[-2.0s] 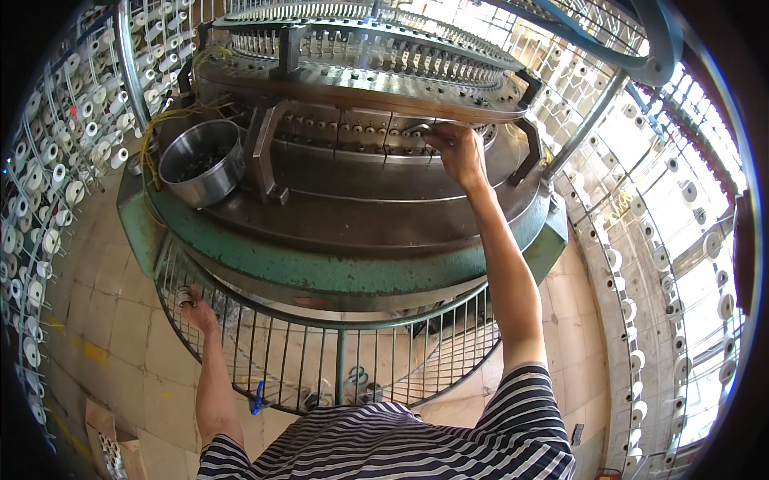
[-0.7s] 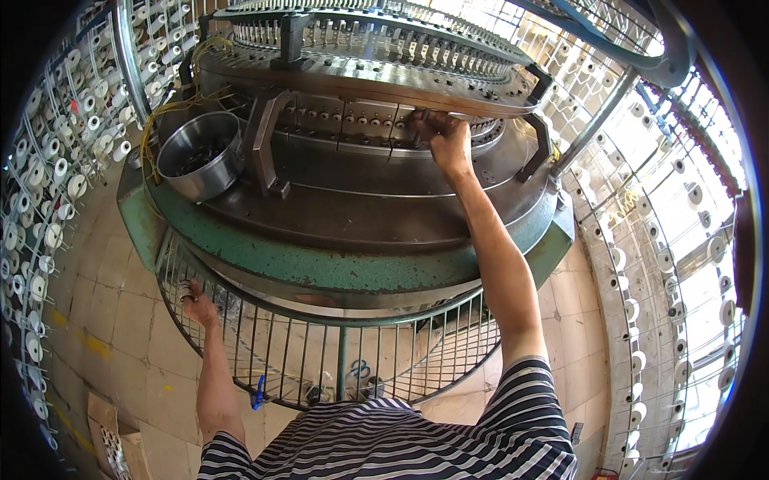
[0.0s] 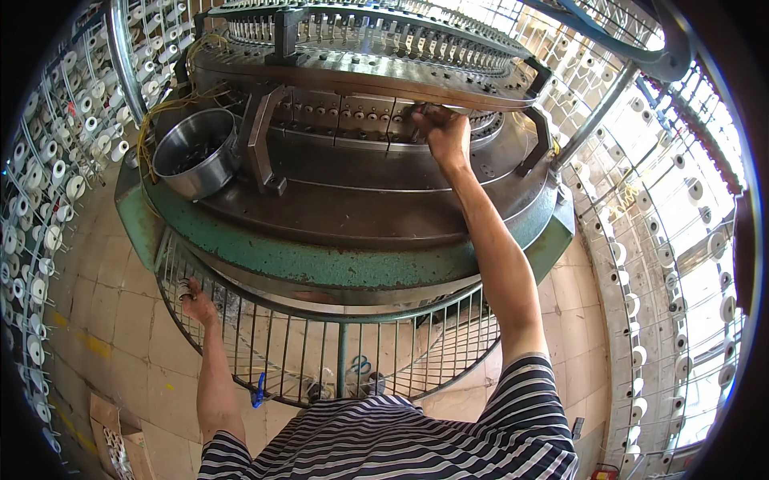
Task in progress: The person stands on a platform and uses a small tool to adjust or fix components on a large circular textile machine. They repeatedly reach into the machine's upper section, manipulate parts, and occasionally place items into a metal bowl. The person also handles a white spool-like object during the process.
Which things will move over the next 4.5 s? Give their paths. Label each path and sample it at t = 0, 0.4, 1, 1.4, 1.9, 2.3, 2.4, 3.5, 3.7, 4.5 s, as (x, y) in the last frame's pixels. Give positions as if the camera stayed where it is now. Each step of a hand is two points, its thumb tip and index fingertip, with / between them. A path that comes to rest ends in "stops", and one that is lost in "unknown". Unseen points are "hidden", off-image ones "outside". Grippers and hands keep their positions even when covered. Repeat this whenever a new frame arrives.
metal hex key: (421, 109) (419, 111) (423, 113) (426, 113) (439, 116) (422, 123) (422, 124) (448, 124) (461, 125) (454, 117)
left hand: (192, 279)/(195, 283) (192, 279)/(197, 287) (191, 279)/(198, 288) (192, 284)/(199, 288) (190, 278)/(197, 288) (191, 279)/(199, 291) (191, 279)/(199, 291) (205, 284)/(205, 287) (212, 289)/(206, 286) (198, 314)/(185, 303)
right hand: (408, 117)/(420, 117) (413, 117)/(427, 116) (416, 118)/(423, 115) (423, 113)/(426, 107) (434, 116)/(433, 113) (428, 135)/(422, 129) (429, 134)/(422, 127) (444, 130)/(441, 130) (443, 129)/(445, 132) (452, 124)/(447, 114)

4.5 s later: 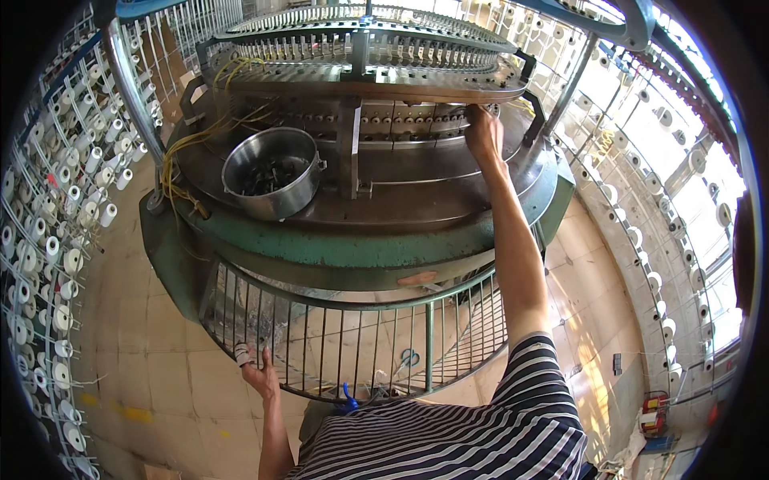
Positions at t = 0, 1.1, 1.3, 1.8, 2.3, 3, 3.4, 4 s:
metal bowl of bolts: (273, 173) (259, 167) (232, 153) (220, 152) stops
metal hex key: (471, 110) (417, 123) (413, 117) (454, 115) (435, 117) (430, 117) (443, 121) (432, 116)
left hand: (263, 347)/(246, 341) (256, 203)/(233, 166) (226, 177)/(210, 162) (220, 180)/(182, 152) (210, 183)/(183, 161) stops
right hand: (470, 117)/(464, 109) (424, 125)/(424, 120) (420, 121)/(421, 115) (432, 120)/(432, 109) (428, 121)/(433, 119) (425, 123)/(428, 117) (422, 124)/(424, 117) (427, 125)/(432, 120)

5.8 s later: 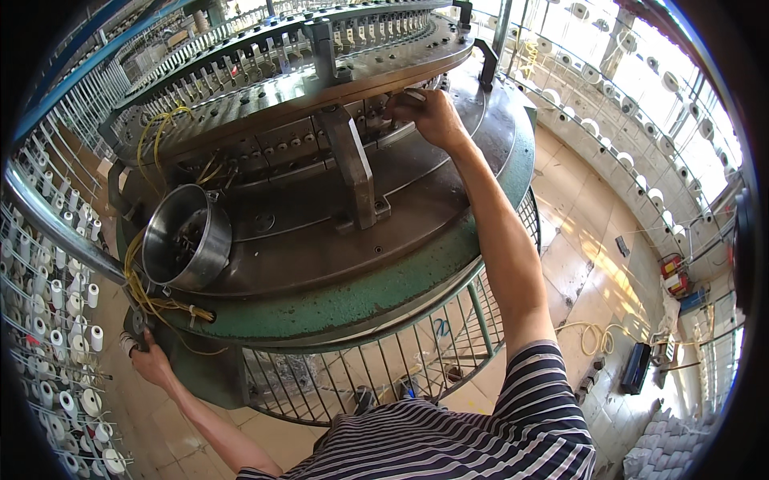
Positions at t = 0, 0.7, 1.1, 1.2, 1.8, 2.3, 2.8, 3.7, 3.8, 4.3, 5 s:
metal hex key: (412, 96) (420, 96) (420, 96) (415, 96) (393, 102) (419, 96) (414, 95) (395, 101) (397, 99) (415, 105) (407, 106)

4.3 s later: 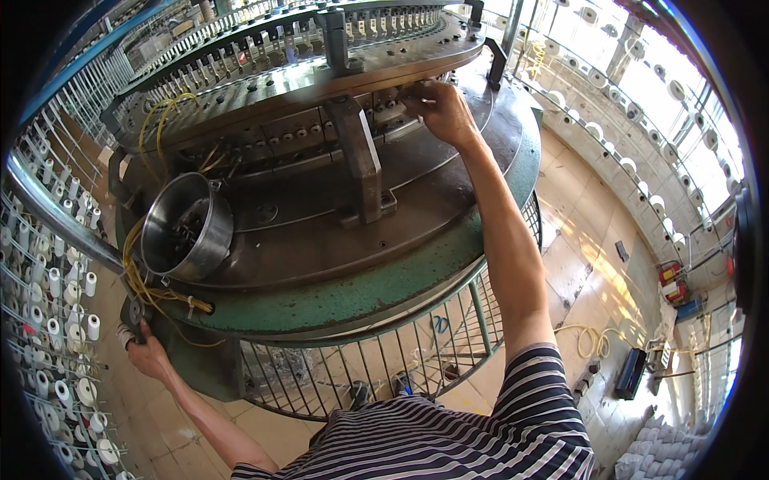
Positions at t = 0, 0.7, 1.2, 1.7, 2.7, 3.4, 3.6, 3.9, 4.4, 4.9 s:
metal hex key: (423, 101) (415, 101) (404, 115) (415, 110) (409, 116) (422, 89) (417, 97) (412, 94) (412, 96) (410, 107)
right hand: (405, 106)/(402, 95) (408, 108)/(404, 104) (404, 119)/(400, 122) (418, 106)/(416, 105) (410, 108)/(412, 110) (414, 101)/(417, 102) (411, 109)/(407, 105) (410, 109)/(404, 107) (408, 110)/(410, 111) (407, 108)/(415, 109)

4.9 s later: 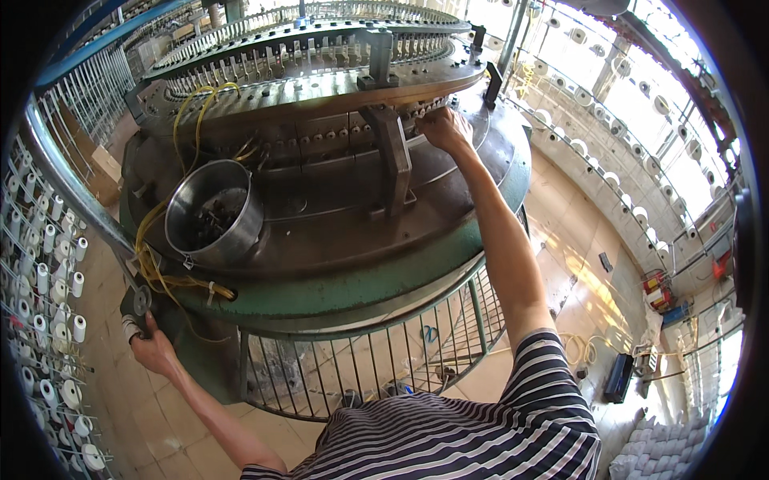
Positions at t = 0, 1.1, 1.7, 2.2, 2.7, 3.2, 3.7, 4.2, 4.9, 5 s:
metal hex key: (419, 121) (318, 151) hidden hidden (451, 159) stops
right hand: (416, 122)/(422, 123) (284, 171)/(278, 161) (239, 166)/(244, 155) (405, 136)/(399, 127) (377, 142)/(383, 135) (374, 146)/(385, 140) (370, 149)/(380, 145) (377, 146)/(380, 143) (374, 147)/(382, 143) (373, 138)/(379, 141)

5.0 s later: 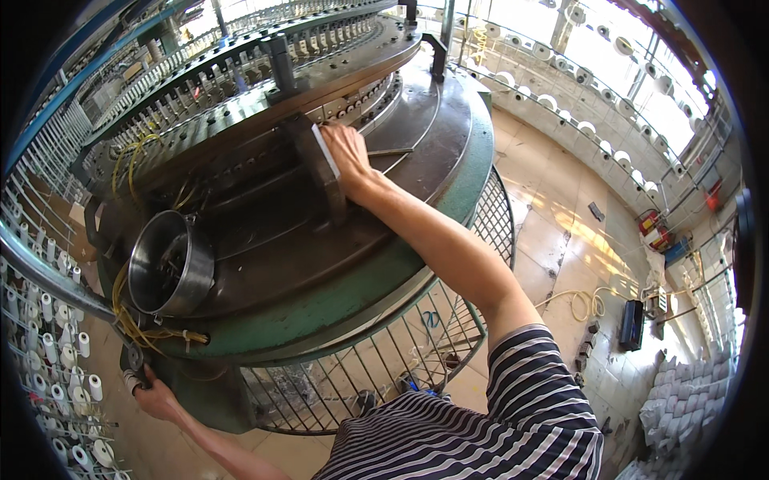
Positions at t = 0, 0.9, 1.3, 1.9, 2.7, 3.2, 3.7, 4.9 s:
metal hex key: (393, 152) (393, 152) (393, 152) (393, 152) (355, 111) (331, 112) hidden hidden
right hand: (313, 145)/(320, 147) (320, 164)/(322, 148) (315, 154)/(322, 144) (322, 147)/(324, 143) (385, 134)/(375, 128) (346, 131)/(333, 124) (327, 129)/(325, 120) (339, 138)/(330, 124)

